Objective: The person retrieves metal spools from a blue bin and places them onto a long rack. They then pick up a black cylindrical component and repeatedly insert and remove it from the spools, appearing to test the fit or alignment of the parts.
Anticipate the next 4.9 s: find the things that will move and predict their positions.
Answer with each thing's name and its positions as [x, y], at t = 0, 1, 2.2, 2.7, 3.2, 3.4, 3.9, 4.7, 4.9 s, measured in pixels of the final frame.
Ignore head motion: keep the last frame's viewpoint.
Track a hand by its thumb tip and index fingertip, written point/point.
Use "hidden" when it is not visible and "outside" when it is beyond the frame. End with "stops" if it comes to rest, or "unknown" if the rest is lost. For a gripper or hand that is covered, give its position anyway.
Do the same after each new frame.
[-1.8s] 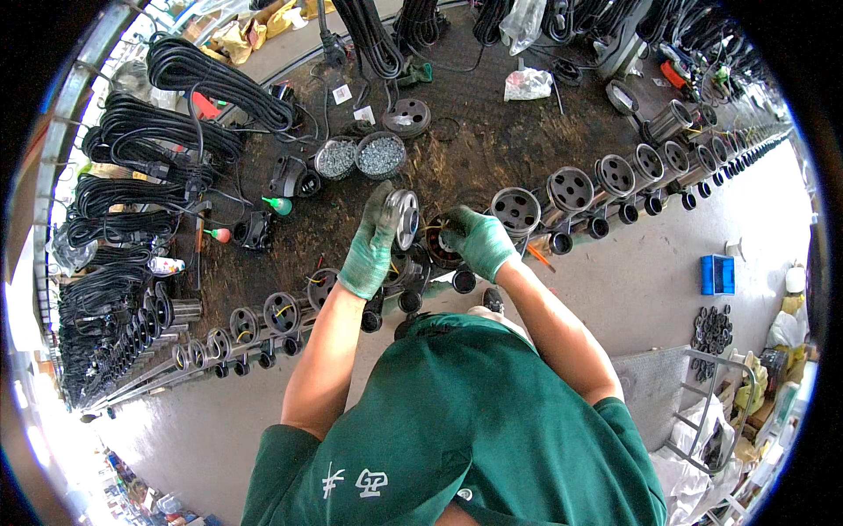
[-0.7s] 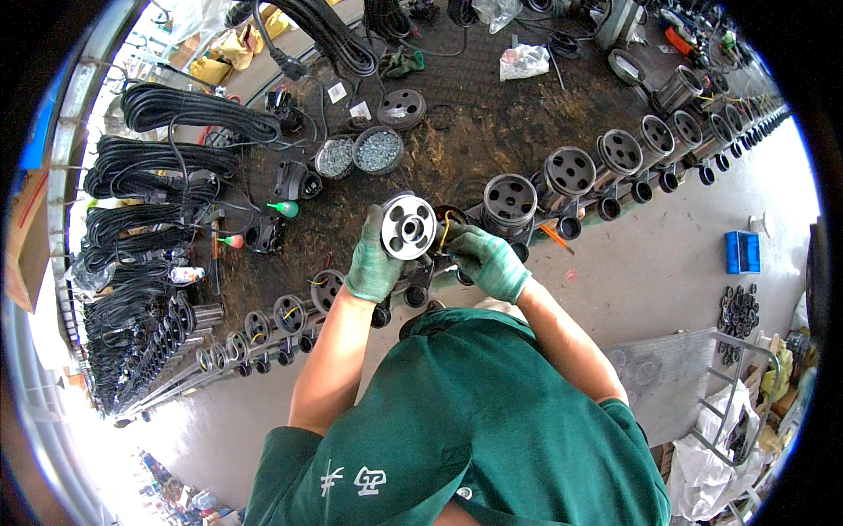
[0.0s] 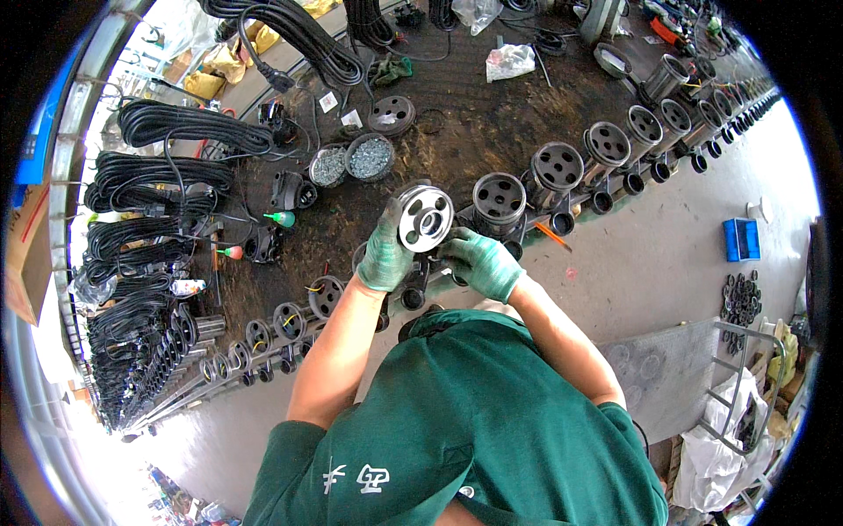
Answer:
round metal end cap with holes: [424, 218] [427, 232] [432, 243] [430, 237] [422, 235] [422, 236] [422, 236] [438, 232] [442, 231]
left hand: [387, 196]/[431, 189] [446, 259]/[419, 197] [454, 274]/[436, 206] [451, 272]/[431, 205] [447, 263]/[417, 202] [446, 263]/[417, 202] [448, 263]/[418, 202] [456, 257]/[446, 200] [455, 259]/[446, 203]
right hand: [452, 272]/[440, 252] [445, 252]/[444, 238] [448, 210]/[430, 209] [435, 204]/[426, 193] [456, 198]/[451, 191] [450, 202]/[451, 190] [463, 211]/[456, 203] [479, 203]/[470, 186] [503, 202]/[495, 183]

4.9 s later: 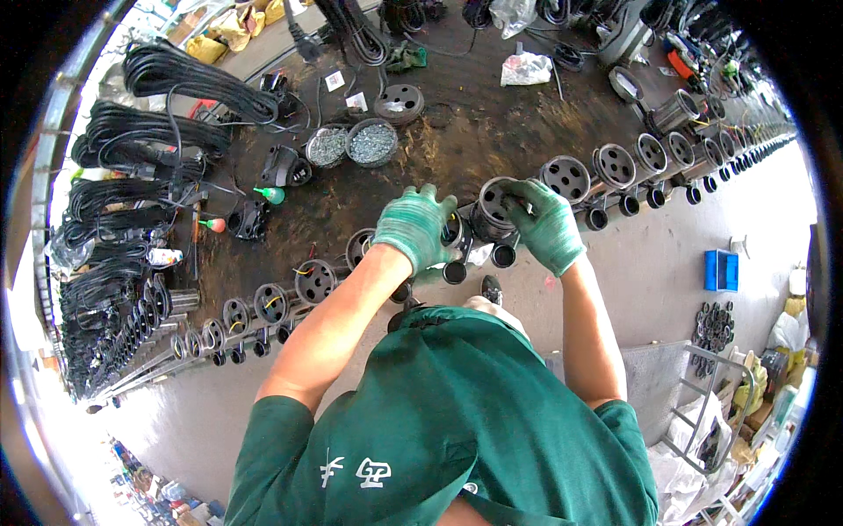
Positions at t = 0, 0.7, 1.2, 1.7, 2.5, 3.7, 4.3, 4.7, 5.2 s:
round metal end cap with holes: [501, 200] [501, 200] [501, 200] [480, 162] [487, 196] [521, 199] [508, 189] [505, 189] [495, 196]
left hand: [451, 256]/[449, 199] [448, 258]/[458, 207] [464, 250]/[473, 177] [484, 199]/[456, 127] [495, 236]/[485, 156] [479, 217]/[478, 208] stops
right hand: [510, 207]/[504, 186] [489, 219]/[486, 201] [548, 242]/[543, 229] [536, 248]/[535, 225] [533, 214]/[530, 185] [538, 236]/[532, 225] [517, 225]/[518, 214] [514, 224]/[513, 211] [509, 232]/[505, 214]

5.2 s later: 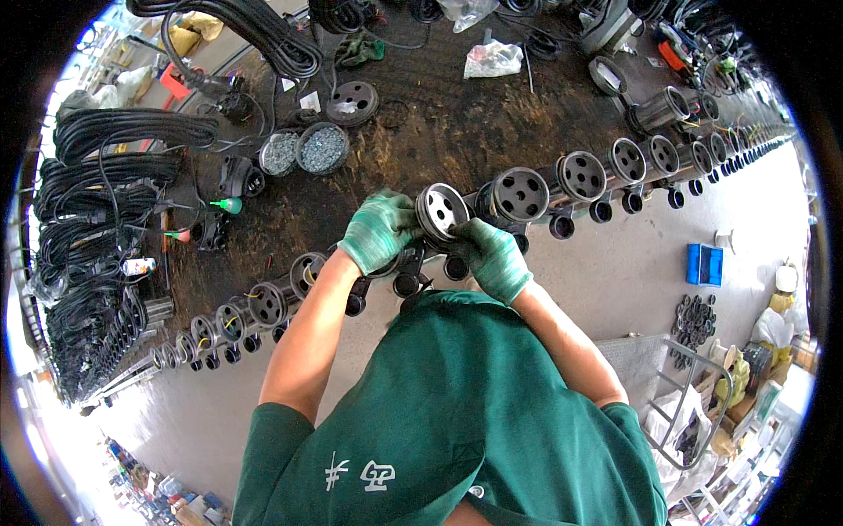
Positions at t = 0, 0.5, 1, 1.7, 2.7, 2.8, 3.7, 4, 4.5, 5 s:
round metal end cap with holes: [443, 212] [444, 208] [445, 215] [440, 218] [434, 224] [434, 225] [448, 234] [455, 231] [461, 231] [467, 217]
left hand: [420, 234]/[421, 223] [419, 239]/[420, 223] [439, 253]/[454, 180] [446, 250]/[449, 175] [431, 251]/[455, 185] [433, 254]/[454, 186] [446, 257]/[482, 204] [436, 248]/[479, 211] [435, 250]/[473, 214] [516, 229]/[536, 163]
right hand: [458, 249]/[454, 230] [461, 246]/[457, 234] [462, 245]/[455, 232] [475, 241]/[477, 227] [459, 253]/[454, 243] [457, 255]/[452, 245] [479, 245]/[484, 231] [502, 242]/[506, 224] [517, 246]/[517, 233] [547, 242]/[546, 228]

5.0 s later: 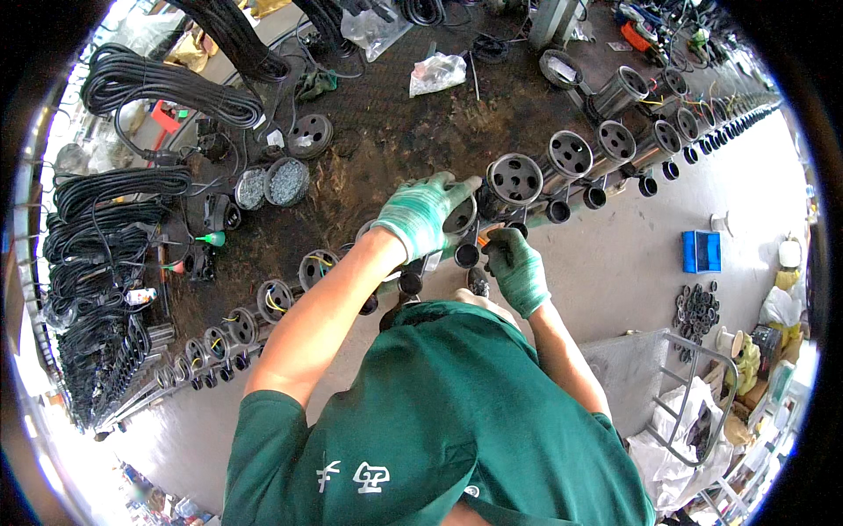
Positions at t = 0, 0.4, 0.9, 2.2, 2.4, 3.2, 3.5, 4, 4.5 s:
round metal end cap with holes: [515, 179] [363, 182] [368, 231] [429, 202] [438, 198] [471, 198] [473, 197] stops
round metal end cap with holes: [569, 153] [569, 153] [569, 153] [569, 153] [569, 153] [569, 153] [569, 153] [569, 153] [465, 136]
left hand: [455, 241]/[468, 174] [376, 196]/[331, 151] [378, 240]/[331, 203] [419, 220]/[385, 177] [440, 228]/[389, 180] [468, 233]/[438, 186] [468, 235]/[439, 188] [470, 231]/[443, 169] [499, 153]/[446, 97]
right hand: [495, 250]/[492, 236] [481, 200]/[472, 186] [441, 201]/[419, 203] [444, 193]/[439, 184] [444, 195]/[434, 186] [543, 153]/[527, 129] [554, 177]/[545, 158] [516, 191]/[519, 167] [533, 135]/[523, 108]

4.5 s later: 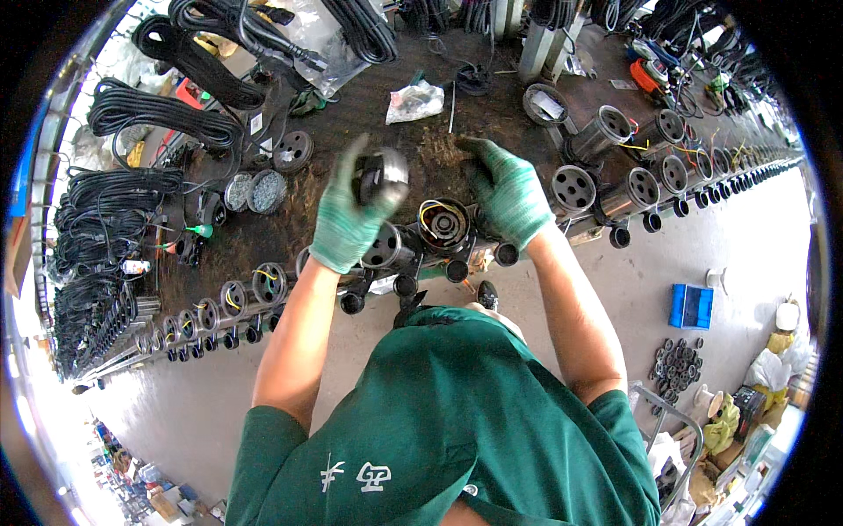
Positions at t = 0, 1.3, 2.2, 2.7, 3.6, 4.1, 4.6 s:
round metal end cap with holes: [383, 180] [399, 225] [421, 223] [449, 217] [463, 220] [454, 212] [454, 212]
round metal end cap with holes: [509, 205] [509, 205] [509, 205] [509, 205] [509, 205] [524, 201] [460, 172]
left hand: [408, 199]/[372, 141] [375, 201]/[402, 204] [403, 200]/[416, 199] [461, 242]/[423, 179] [464, 247]/[446, 199] [507, 236]/[521, 170] [451, 176]/[421, 143]
right hand: [463, 179]/[462, 150] [453, 207]/[447, 200] [446, 207]/[438, 196] [462, 200]/[448, 193] [548, 231]/[540, 219] [556, 270]/[549, 257] [535, 243]/[532, 228]

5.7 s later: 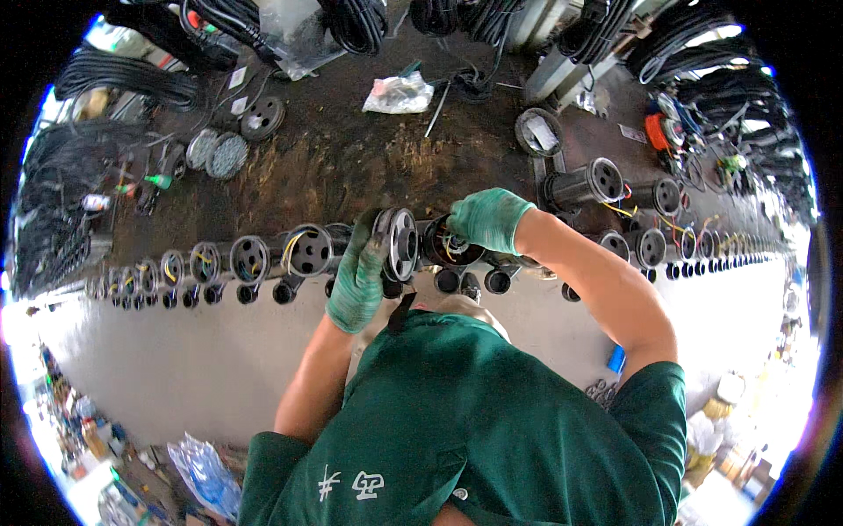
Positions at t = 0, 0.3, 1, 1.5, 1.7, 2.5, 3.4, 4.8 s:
round metal end cap with holes: [399, 245] [432, 256] [459, 240] [457, 243] [460, 236] [484, 232] [477, 232] [463, 234]
left hand: [377, 238]/[382, 208] [398, 251]/[396, 226] [453, 249]/[409, 207] [434, 229]/[410, 201] [448, 237]/[414, 200] [490, 254]/[439, 188] [439, 255]/[442, 237] [430, 244]/[435, 215]
right hand: [467, 232]/[461, 229] [462, 234]/[455, 226] [457, 229]/[450, 219] [455, 229]/[449, 218] [456, 231]/[448, 219] [479, 218]/[476, 199] [494, 216]/[473, 193] [474, 222]/[477, 201]

